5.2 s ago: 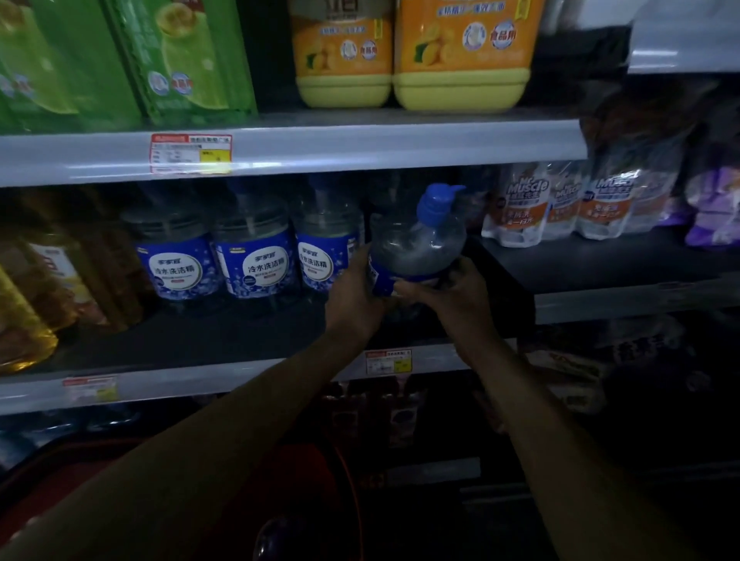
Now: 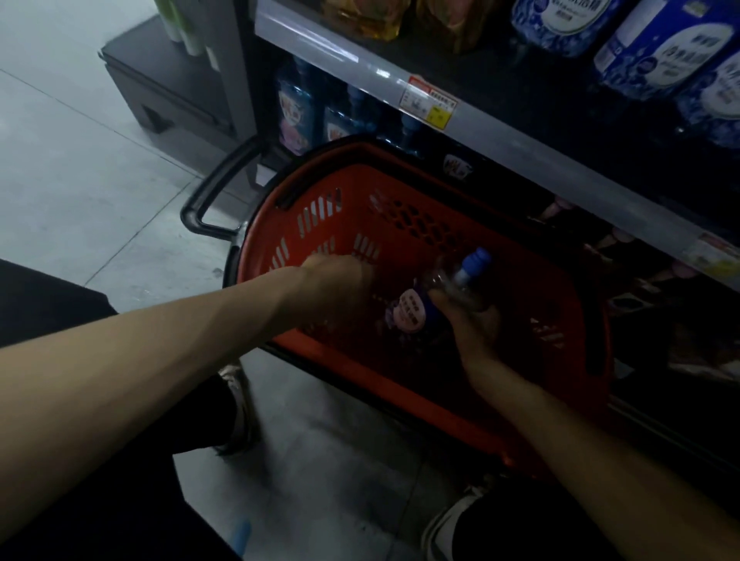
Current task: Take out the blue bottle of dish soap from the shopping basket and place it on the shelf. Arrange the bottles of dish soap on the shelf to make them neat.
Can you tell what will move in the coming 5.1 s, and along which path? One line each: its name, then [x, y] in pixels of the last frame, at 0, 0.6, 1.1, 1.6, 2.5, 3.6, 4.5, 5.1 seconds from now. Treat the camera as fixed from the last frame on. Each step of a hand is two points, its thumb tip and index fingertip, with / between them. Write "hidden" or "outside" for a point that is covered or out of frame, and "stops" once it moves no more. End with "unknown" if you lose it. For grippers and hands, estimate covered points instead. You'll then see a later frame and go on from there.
clear dish soap bottle with blue label: [428, 307] [471, 231] [514, 213] [621, 125] [596, 15] [590, 15] stops
red shopping basket: [416, 301] [416, 301] [416, 301] [416, 301] [416, 301] [416, 301] [314, 239] [98, 137]
left hand: [369, 309]/[368, 291] [452, 255]/[459, 226] [511, 267]/[497, 213] [610, 218]/[596, 104] [575, 61]/outside [451, 200]/[480, 140] [256, 274]/[252, 246] [185, 192]/[173, 192]
right hand: [436, 294]/[462, 291] [516, 188]/[521, 172] [640, 151]/[568, 140] [563, 212]/[614, 156] [556, 79]/[626, 20] [573, 262]/[600, 202] [438, 302]/[441, 274] [222, 191]/[194, 165]

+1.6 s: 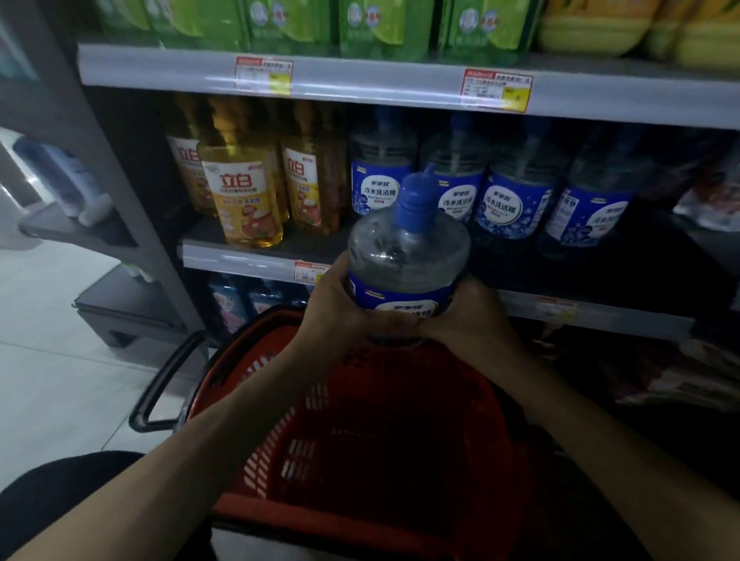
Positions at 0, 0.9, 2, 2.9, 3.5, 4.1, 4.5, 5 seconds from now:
clear dish soap bottle with blue label: [405, 266] [384, 204] stops
red shopping basket: [358, 434] [358, 434] [358, 434] [259, 398] [63, 374] [6, 378] stops
left hand: [412, 326]/[380, 262] [377, 233]/[355, 194] [330, 340]/[337, 294] [198, 451]/[196, 426] [126, 402]/[122, 403] [118, 343]/[126, 325] [126, 339]/[129, 283] [214, 253]/[211, 232]
right hand: [388, 330]/[419, 280] [375, 243]/[403, 201] [436, 353]/[437, 305] [359, 421]/[365, 393] [164, 388]/[139, 375] [204, 324]/[190, 289] [246, 301]/[244, 247] [262, 247]/[271, 235]

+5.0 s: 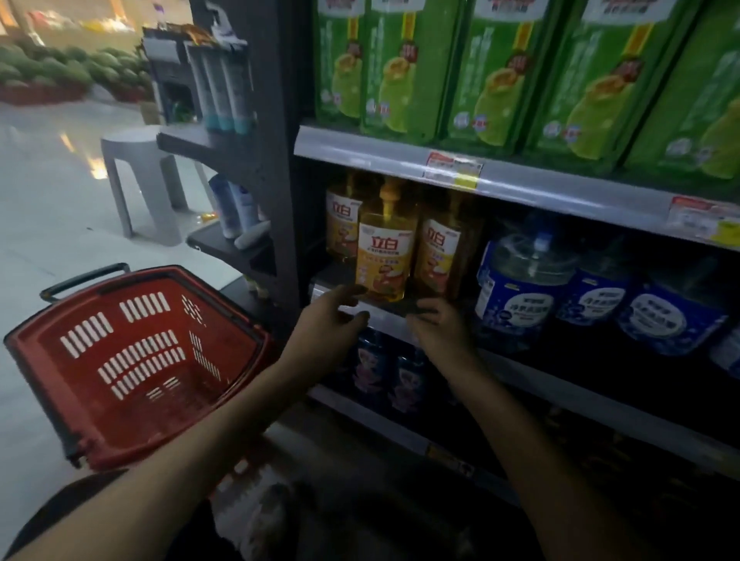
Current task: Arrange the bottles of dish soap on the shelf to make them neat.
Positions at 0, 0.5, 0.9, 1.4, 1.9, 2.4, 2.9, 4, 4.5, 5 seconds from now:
yellow dish soap pump bottle: [385, 251] [385, 251] [387, 249] [385, 251] [383, 265] [341, 239] [342, 230] [331, 230] stops
left hand: [365, 313]/[363, 291] [368, 258]/[363, 247] [379, 245]/[363, 225] [375, 255]/[369, 228] [365, 285]/[350, 248] [334, 256]/[323, 236] [339, 252]/[333, 228] [335, 259]/[327, 235] [372, 270]/[368, 253] [386, 257]/[381, 241]
right hand: [403, 313]/[411, 301] [391, 271]/[410, 255] [386, 276]/[408, 243] [365, 262]/[409, 234] [356, 279]/[397, 249] [333, 247]/[364, 225] [340, 261]/[360, 243] [348, 286]/[357, 250] [382, 270]/[395, 251] [377, 270]/[402, 241]

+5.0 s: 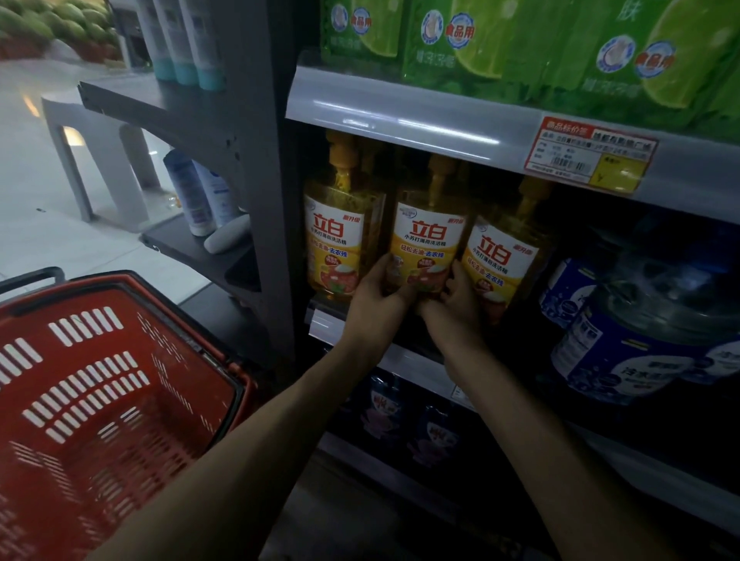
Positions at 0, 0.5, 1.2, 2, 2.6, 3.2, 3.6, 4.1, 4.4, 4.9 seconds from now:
left hand: [424, 282]/[413, 254] [416, 281]/[407, 257] [433, 284]/[422, 261] [484, 289]/[482, 265] [496, 288]/[488, 254] [483, 297]/[483, 265] [465, 298]/[455, 284] [459, 289]/[453, 281] [463, 293]/[463, 290] [450, 298]/[447, 277]
right hand: [407, 296]/[439, 253] [403, 312]/[436, 253] [432, 321]/[444, 281] [456, 335]/[506, 279] [484, 346]/[514, 286] [487, 342]/[510, 278] [487, 311]/[516, 299] [490, 305]/[508, 307] [488, 305]/[505, 308] [483, 314]/[511, 288]

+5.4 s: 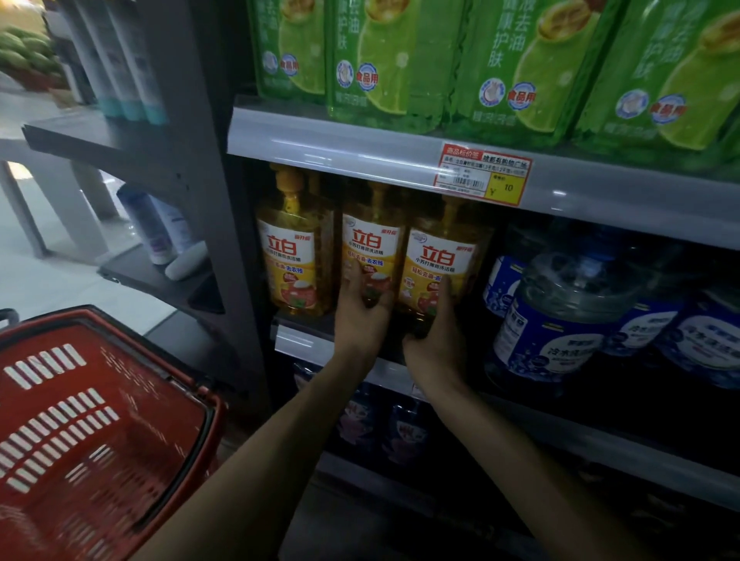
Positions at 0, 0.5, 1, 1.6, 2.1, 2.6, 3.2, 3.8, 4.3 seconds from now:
clear dish soap bottle with blue label: [561, 318] [561, 318] [561, 318] [561, 318] [561, 318] [553, 313] [549, 307] [537, 308] [538, 307]
left hand: [395, 284]/[369, 256] [383, 282]/[376, 269] [397, 283]/[387, 266] [439, 328]/[424, 281] [523, 358]/[505, 311] [548, 359]/[521, 324] [524, 349]/[498, 320] [511, 348]/[498, 318] [530, 355]/[496, 315]
right hand: [407, 331]/[446, 271] [425, 333]/[460, 285] [425, 334]/[457, 278] [460, 349]/[500, 281] [590, 364]/[627, 318] [561, 382]/[577, 346] [534, 371]/[570, 350] [521, 366]/[570, 349] [536, 373]/[566, 348]

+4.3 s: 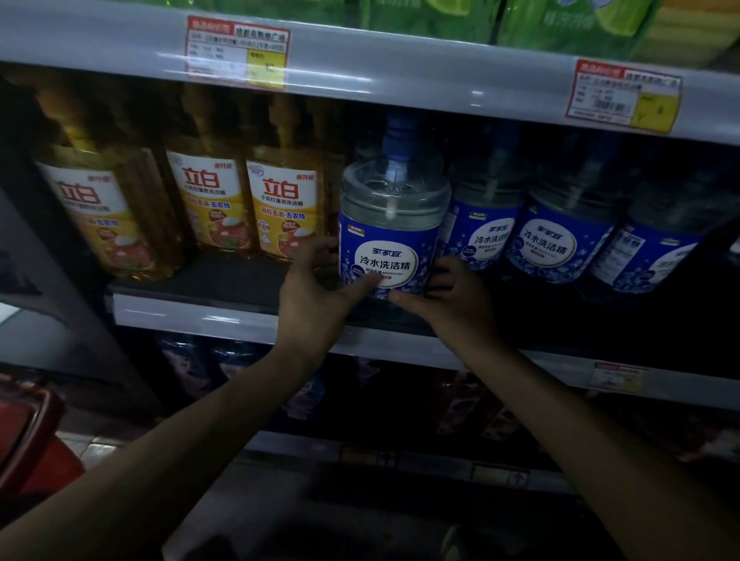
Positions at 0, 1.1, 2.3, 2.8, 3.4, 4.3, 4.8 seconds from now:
clear dish soap bottle with blue label: [483, 220] [483, 220] [487, 223] [482, 222] [498, 222] [545, 258] [639, 274]
left hand: [377, 277]/[344, 243] [380, 278]/[346, 245] [477, 283]/[458, 250] [493, 263]/[441, 224] [526, 253]/[457, 214] [560, 311]/[506, 253] [621, 339]/[590, 263]
right hand: [390, 296]/[420, 268] [387, 284]/[419, 257] [518, 286]/[523, 265] [527, 282]/[531, 267] [538, 281]/[541, 264] [563, 298]/[575, 246] [630, 320]/[679, 278]

